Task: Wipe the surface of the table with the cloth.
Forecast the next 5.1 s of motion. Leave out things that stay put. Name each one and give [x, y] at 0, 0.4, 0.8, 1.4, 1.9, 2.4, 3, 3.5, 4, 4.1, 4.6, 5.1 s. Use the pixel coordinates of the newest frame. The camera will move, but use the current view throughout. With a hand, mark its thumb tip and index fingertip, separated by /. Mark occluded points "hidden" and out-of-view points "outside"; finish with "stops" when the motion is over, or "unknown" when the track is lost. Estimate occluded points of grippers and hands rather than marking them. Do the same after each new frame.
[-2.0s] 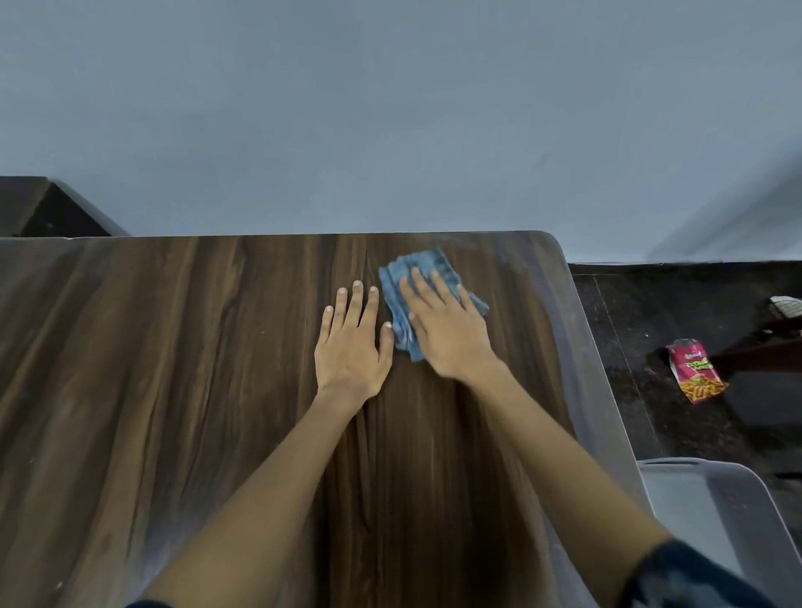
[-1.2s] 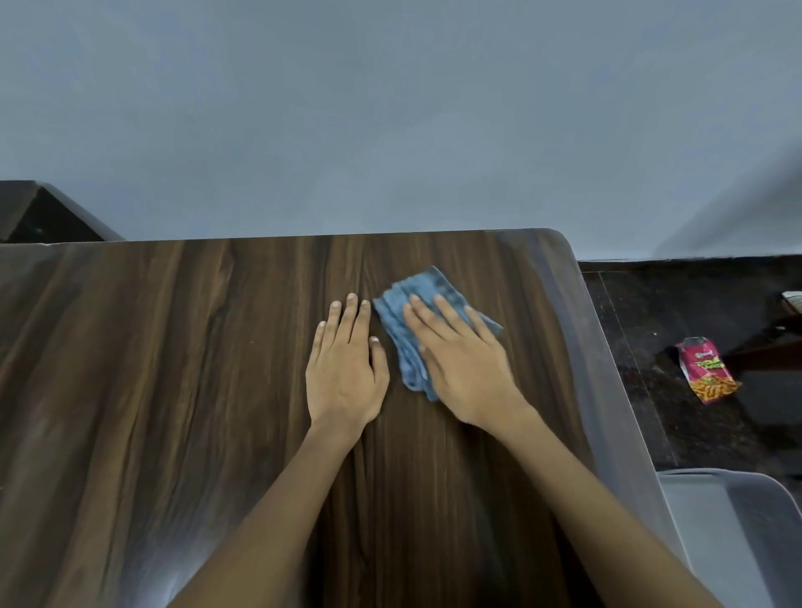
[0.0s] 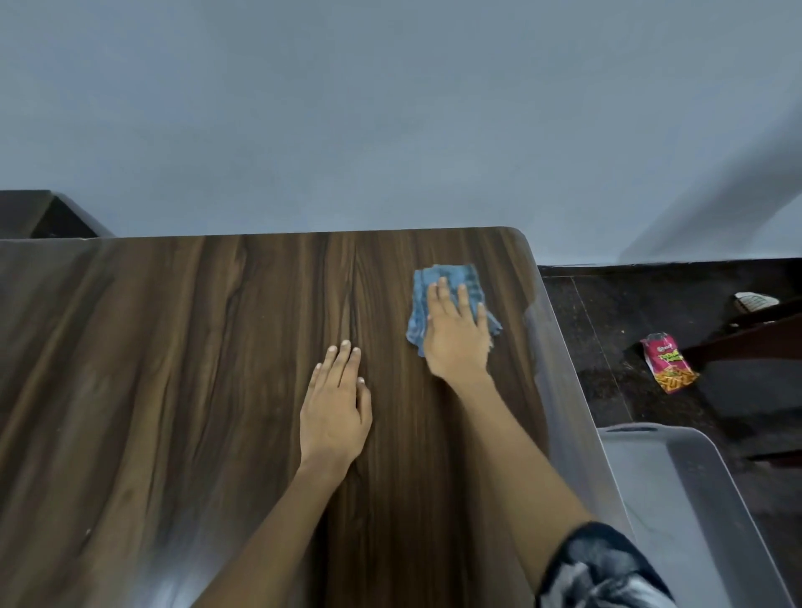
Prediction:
blue checked cloth: [449, 308] [486, 462] [408, 542] [407, 569] [495, 557] outside outside outside outside outside outside outside
left hand: [358, 377]/[352, 349] [344, 475]/[337, 430] [329, 559]/[322, 505] outside/[316, 554] outside/[314, 576] outside outside outside outside outside outside [425, 601]/[407, 531]
right hand: [427, 322]/[435, 279] [477, 485]/[471, 427] outside/[385, 513] outside/[382, 537] [466, 573]/[479, 504] outside outside outside outside outside outside outside

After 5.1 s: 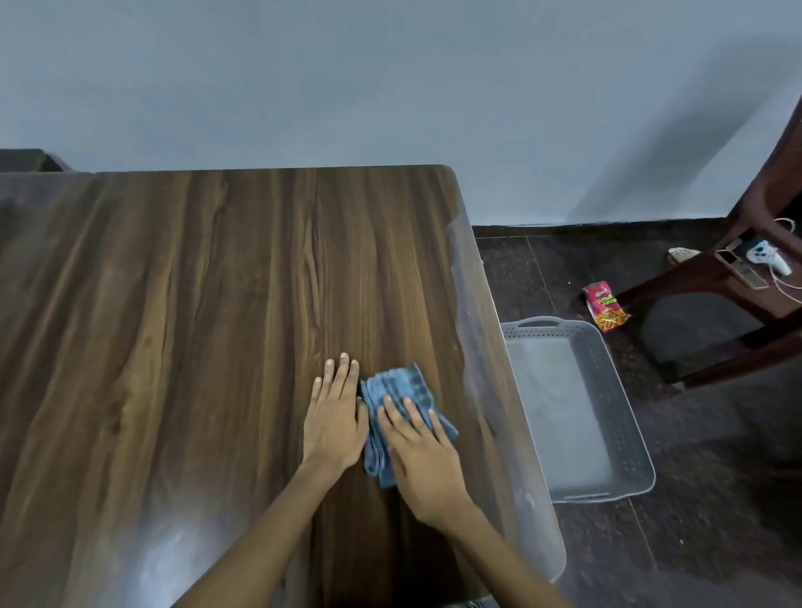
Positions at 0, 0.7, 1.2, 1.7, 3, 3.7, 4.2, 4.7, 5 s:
blue checked cloth: [401, 416] [430, 239] [429, 197] [429, 179] [428, 224] [453, 302] [444, 300] [475, 315] [491, 413]
left hand: [359, 390]/[349, 357] [402, 268]/[390, 243] [402, 223]/[390, 200] [400, 223]/[390, 199] [395, 230]/[386, 208] [391, 270]/[382, 254] [387, 314]/[376, 294] [377, 368]/[367, 340] [369, 412]/[358, 381]
right hand: [388, 467]/[384, 421] [416, 242]/[417, 219] [423, 208]/[416, 189] [417, 175]/[429, 159] [416, 233]/[422, 213] [443, 322]/[445, 296] [433, 323]/[436, 286] [457, 332]/[465, 293] [489, 439]/[483, 398]

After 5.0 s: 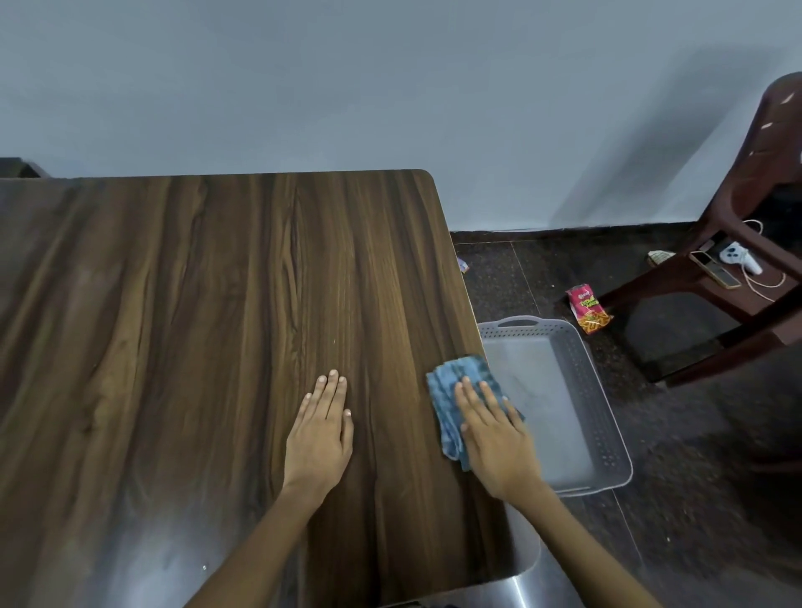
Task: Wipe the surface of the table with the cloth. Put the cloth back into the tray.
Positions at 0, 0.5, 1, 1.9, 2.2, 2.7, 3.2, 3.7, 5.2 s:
blue checked cloth: [467, 407] [450, 458] [410, 472] [518, 559] [506, 553] [261, 435] [72, 300] [0, 304] outside
left hand: [345, 408]/[336, 379] [341, 437]/[332, 403] [338, 475]/[328, 436] [343, 573]/[324, 527] [338, 591]/[310, 519] [172, 464]/[173, 408] outside/[31, 302] outside unknown
right hand: [465, 432]/[460, 393] [453, 499]/[443, 447] [401, 520]/[399, 456] [513, 586]/[521, 521] [489, 568]/[511, 515] [230, 452]/[261, 401] [38, 310]/[72, 273] [4, 302]/[23, 284] unknown

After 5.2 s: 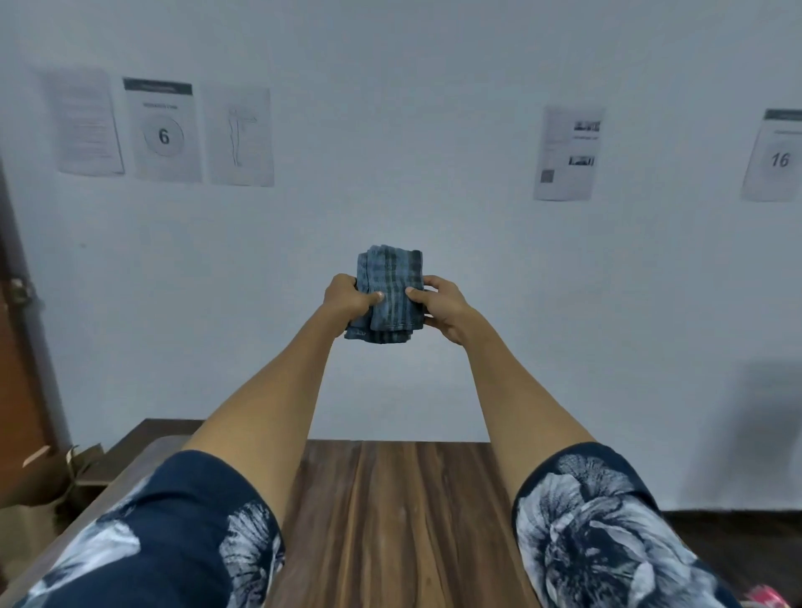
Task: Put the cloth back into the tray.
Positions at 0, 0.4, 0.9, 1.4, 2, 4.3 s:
blue checked cloth: [387, 293] [381, 281] [377, 327] [437, 439] [616, 570] outside
left hand: [384, 293]/[373, 295] [381, 284]/[371, 282] [378, 332]/[369, 328] [437, 444]/[429, 440] [614, 567]/[606, 567] outside
right hand: [407, 291]/[410, 285] [403, 282]/[406, 273] [397, 327]/[401, 317] [455, 438]/[459, 432] [648, 574]/[650, 568] outside

